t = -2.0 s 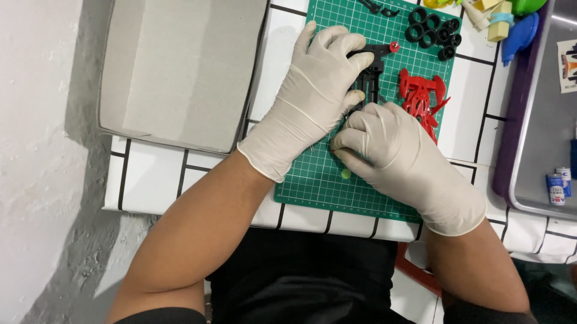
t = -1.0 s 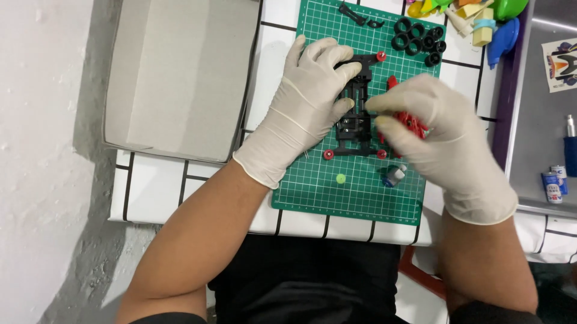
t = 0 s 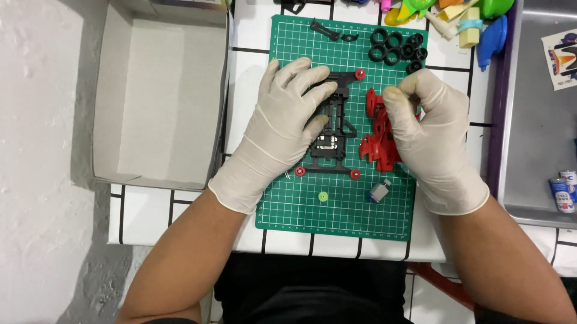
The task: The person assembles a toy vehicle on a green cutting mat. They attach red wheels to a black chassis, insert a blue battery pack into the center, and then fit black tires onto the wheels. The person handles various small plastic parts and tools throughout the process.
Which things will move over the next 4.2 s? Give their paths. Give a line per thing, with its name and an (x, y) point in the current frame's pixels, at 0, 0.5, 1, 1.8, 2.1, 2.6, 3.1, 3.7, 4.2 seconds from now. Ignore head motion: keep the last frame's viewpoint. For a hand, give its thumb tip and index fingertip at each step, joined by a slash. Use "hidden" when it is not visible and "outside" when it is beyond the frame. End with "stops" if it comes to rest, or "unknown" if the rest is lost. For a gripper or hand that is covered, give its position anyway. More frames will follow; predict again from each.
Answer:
small silver motor with blue cap: (380, 191) (380, 191) (380, 191) (380, 191) (380, 191) (374, 194) (354, 105) (353, 117) (356, 115)
left hand: (323, 117)/(335, 87) (323, 115)/(337, 83) (333, 104)/(334, 81) (324, 100)/(327, 105) (324, 103)/(329, 105) (326, 102)/(331, 102) (327, 115)/(332, 84) (356, 129)/(354, 103) (359, 132)/(354, 101)
right hand: (389, 88)/(400, 109) (434, 73)/(424, 83) (438, 74)/(421, 78) (384, 158)/(380, 166) (393, 195)/(378, 191) (375, 200)/(370, 190) (361, 114)/(352, 89) (365, 111)/(357, 101) (355, 127)/(363, 103)

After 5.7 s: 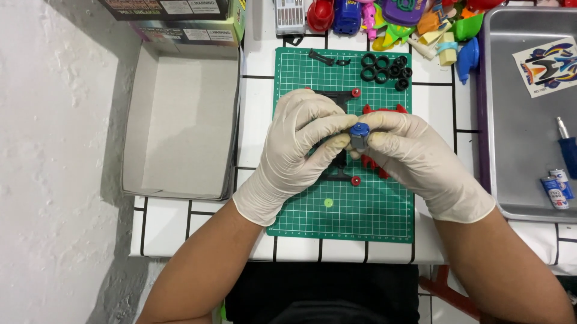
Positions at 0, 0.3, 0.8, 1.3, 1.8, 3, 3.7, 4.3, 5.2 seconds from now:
small silver motor with blue cap: (360, 136) (357, 138) (356, 140) (355, 140) (353, 134) (328, 153) stops
left hand: (353, 136)/(356, 116) (348, 135)/(349, 120) (348, 134)/(350, 124) (348, 135)/(349, 124) (324, 116)/(326, 95) (324, 132)/(320, 104) stops
right hand: (369, 138)/(354, 134) (367, 141)/(355, 140) (365, 141)/(352, 143) (365, 143)/(353, 140) (360, 144)/(353, 126) (328, 155)/(327, 148) (336, 157)/(335, 156) (332, 154)/(331, 159) (332, 162)/(326, 151)

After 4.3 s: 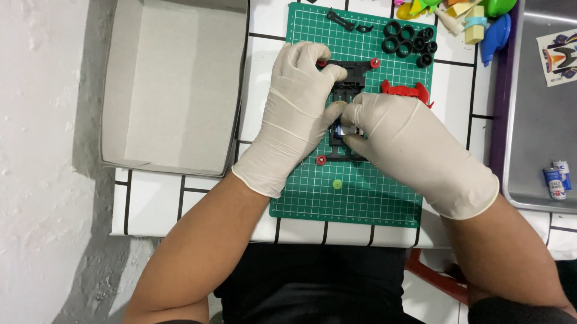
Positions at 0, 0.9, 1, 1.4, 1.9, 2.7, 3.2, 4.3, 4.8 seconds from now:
left hand: (337, 106)/(340, 73) (342, 106)/(342, 74) (340, 105)/(342, 73) (342, 104)/(344, 73) (333, 82)/(345, 59) (362, 124)/(355, 79) (362, 69)/(356, 27) (337, 84)/(344, 51) (329, 89)/(346, 60)
right hand: (350, 131)/(349, 136) (351, 139)/(344, 127) (357, 128)/(348, 117) (350, 125)/(354, 135) (408, 78)/(404, 70) (426, 73)/(421, 46) (433, 64)/(431, 43) (440, 59)/(447, 57) (424, 65)/(427, 69)

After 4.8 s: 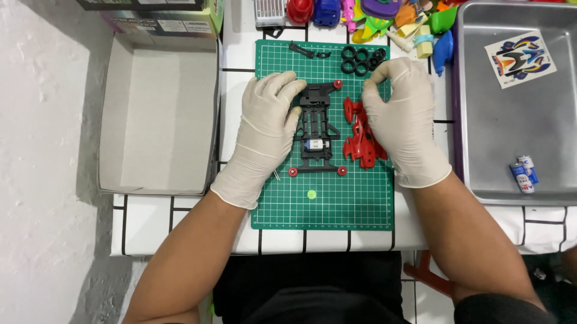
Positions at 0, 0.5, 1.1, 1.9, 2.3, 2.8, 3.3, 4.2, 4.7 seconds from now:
blue and white AA battery: (522, 177) (522, 177) (517, 171) (383, 104) (328, 98) (318, 109) (308, 120) stops
left hand: (294, 109)/(305, 84) (292, 110)/(308, 88) (297, 108)/(309, 86) (289, 92)/(296, 83) (315, 100)/(315, 88) (294, 95)/(296, 80) (303, 109)/(303, 86) stops
right hand: (374, 82)/(376, 85) (416, 93)/(416, 91) (516, 172)/(523, 175) (373, 112)/(366, 92) (324, 111)/(332, 90) (321, 121)/(320, 108) (310, 136)/(307, 128) (310, 128)/(307, 120) (308, 126)/(305, 118)

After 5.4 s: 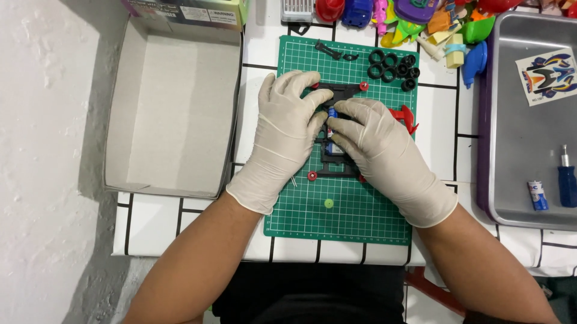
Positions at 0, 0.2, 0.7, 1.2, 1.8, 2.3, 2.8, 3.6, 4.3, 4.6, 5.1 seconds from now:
blue and white AA battery: (537, 195) (537, 195) (537, 195) (537, 195) (537, 195) (554, 156) (352, 108) (344, 115) stops
left hand: (325, 114)/(330, 97) (325, 113)/(330, 97) (326, 112)/(330, 96) (326, 106)/(332, 89) (329, 110)/(333, 97) (334, 120)/(335, 102) (339, 130)/(337, 99) (338, 125)/(336, 96) stops
right hand: (331, 134)/(330, 124) (332, 134)/(330, 125) (332, 134)/(333, 125) (371, 120)/(347, 114) (536, 188)/(542, 178) (549, 157)/(559, 140) (352, 114)/(351, 95) (354, 120)/(347, 98) (350, 122)/(346, 102) stops

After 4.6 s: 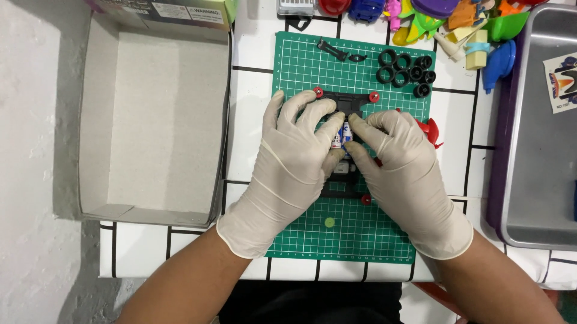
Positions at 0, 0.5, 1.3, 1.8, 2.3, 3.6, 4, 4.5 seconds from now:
blue and white AA battery: (347, 137) (348, 136) (348, 136) (348, 136) (348, 137) (352, 137) (357, 137) (337, 121)
left hand: (341, 144)/(340, 113) (343, 146)/(340, 113) (345, 146)/(341, 115) (345, 146)/(340, 114) (343, 146)/(341, 115) (344, 150)/(342, 113) (352, 152)/(346, 111) (338, 124)/(333, 108)

